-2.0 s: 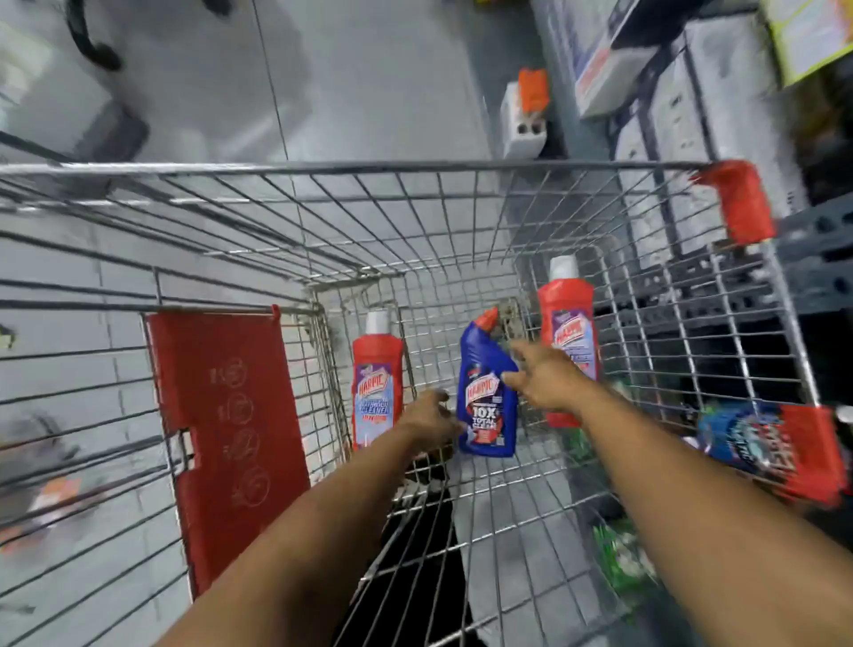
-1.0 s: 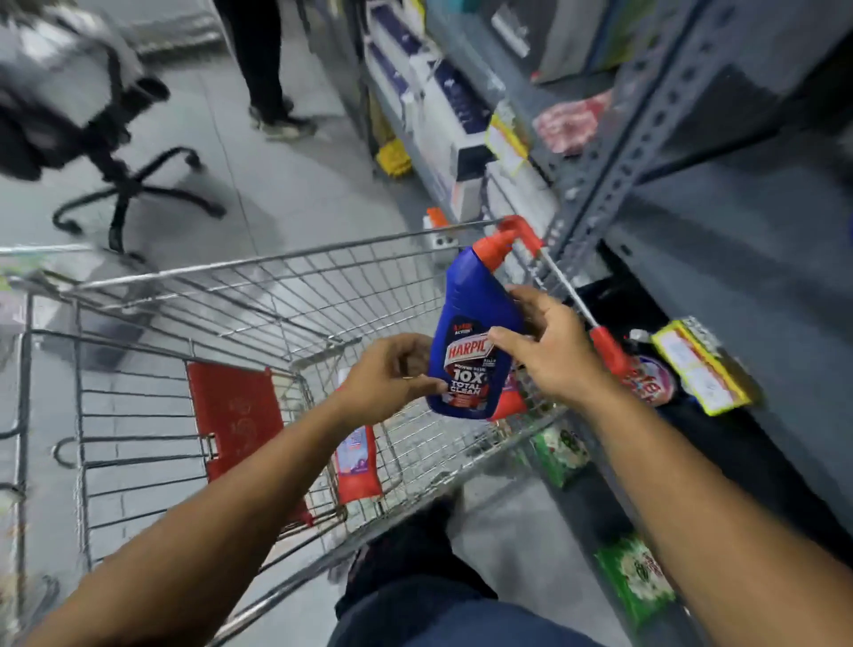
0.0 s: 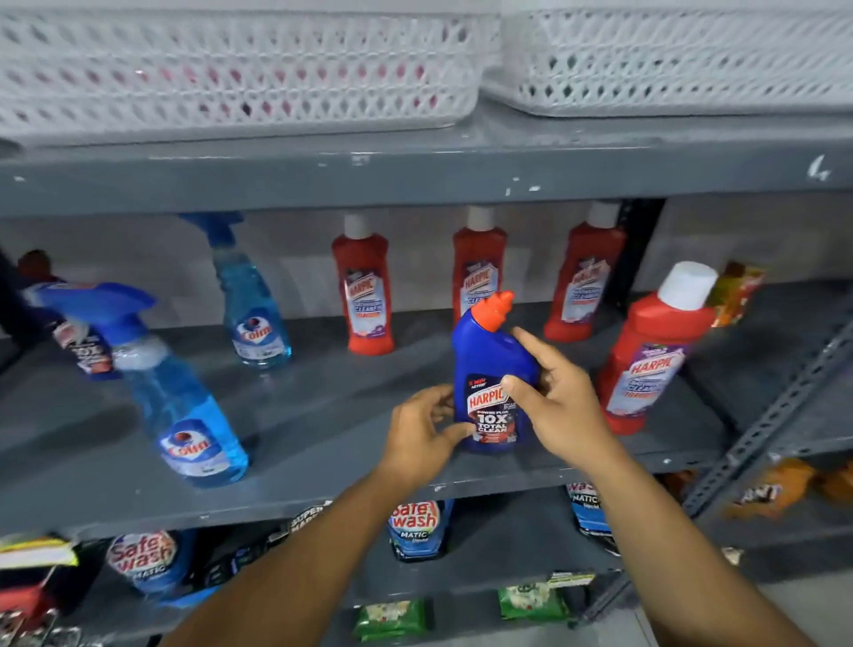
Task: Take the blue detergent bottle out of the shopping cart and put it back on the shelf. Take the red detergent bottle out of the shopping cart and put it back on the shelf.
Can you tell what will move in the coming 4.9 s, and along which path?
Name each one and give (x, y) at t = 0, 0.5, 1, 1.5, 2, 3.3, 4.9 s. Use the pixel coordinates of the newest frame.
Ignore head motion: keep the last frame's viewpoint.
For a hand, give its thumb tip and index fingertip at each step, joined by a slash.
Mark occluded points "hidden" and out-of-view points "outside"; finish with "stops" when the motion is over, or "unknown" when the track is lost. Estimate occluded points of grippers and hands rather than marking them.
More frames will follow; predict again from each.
blue Harpic bottle with orange cap: (490, 379) (203, 490) outside outside stops
left hand: (469, 429)/(467, 390) (191, 546)/(186, 503) outside outside outside outside outside
right hand: (503, 378)/(511, 324) (216, 501)/(187, 433) outside outside/(20, 381) outside outside outside

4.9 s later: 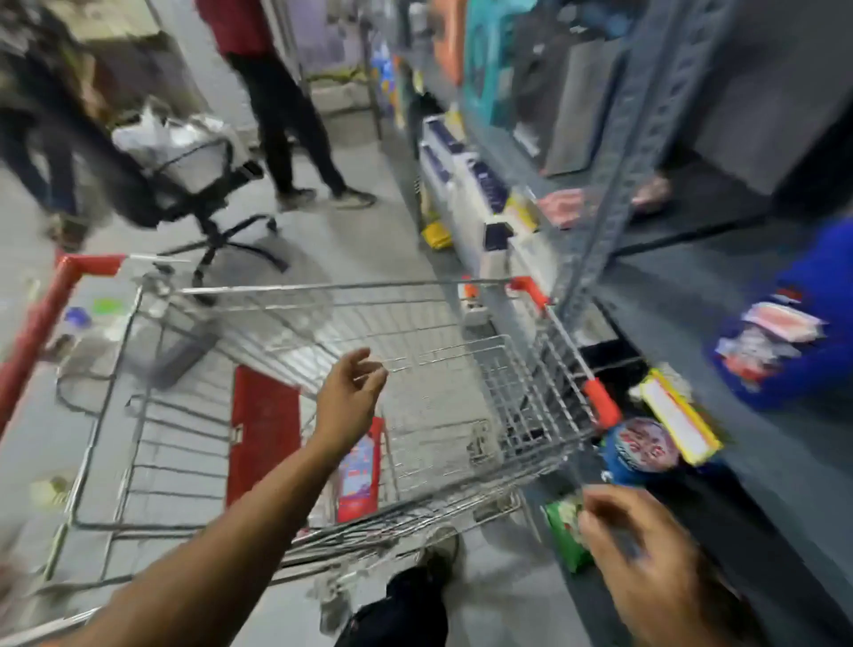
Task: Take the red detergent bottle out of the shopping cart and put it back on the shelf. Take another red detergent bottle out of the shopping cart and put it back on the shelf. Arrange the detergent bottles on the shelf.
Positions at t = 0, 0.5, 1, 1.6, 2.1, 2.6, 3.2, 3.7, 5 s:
red Harpic bottle with white cap: (359, 467) (360, 452) (372, 443) (517, 333) outside outside outside stops
left hand: (383, 373)/(372, 356) (360, 474)/(357, 482) (377, 483)/(371, 470) (499, 434)/(487, 378) outside outside unknown
right hand: (580, 511)/(581, 502) (359, 423)/(373, 416) (364, 413)/(377, 408) (520, 286)/(543, 258) outside unknown

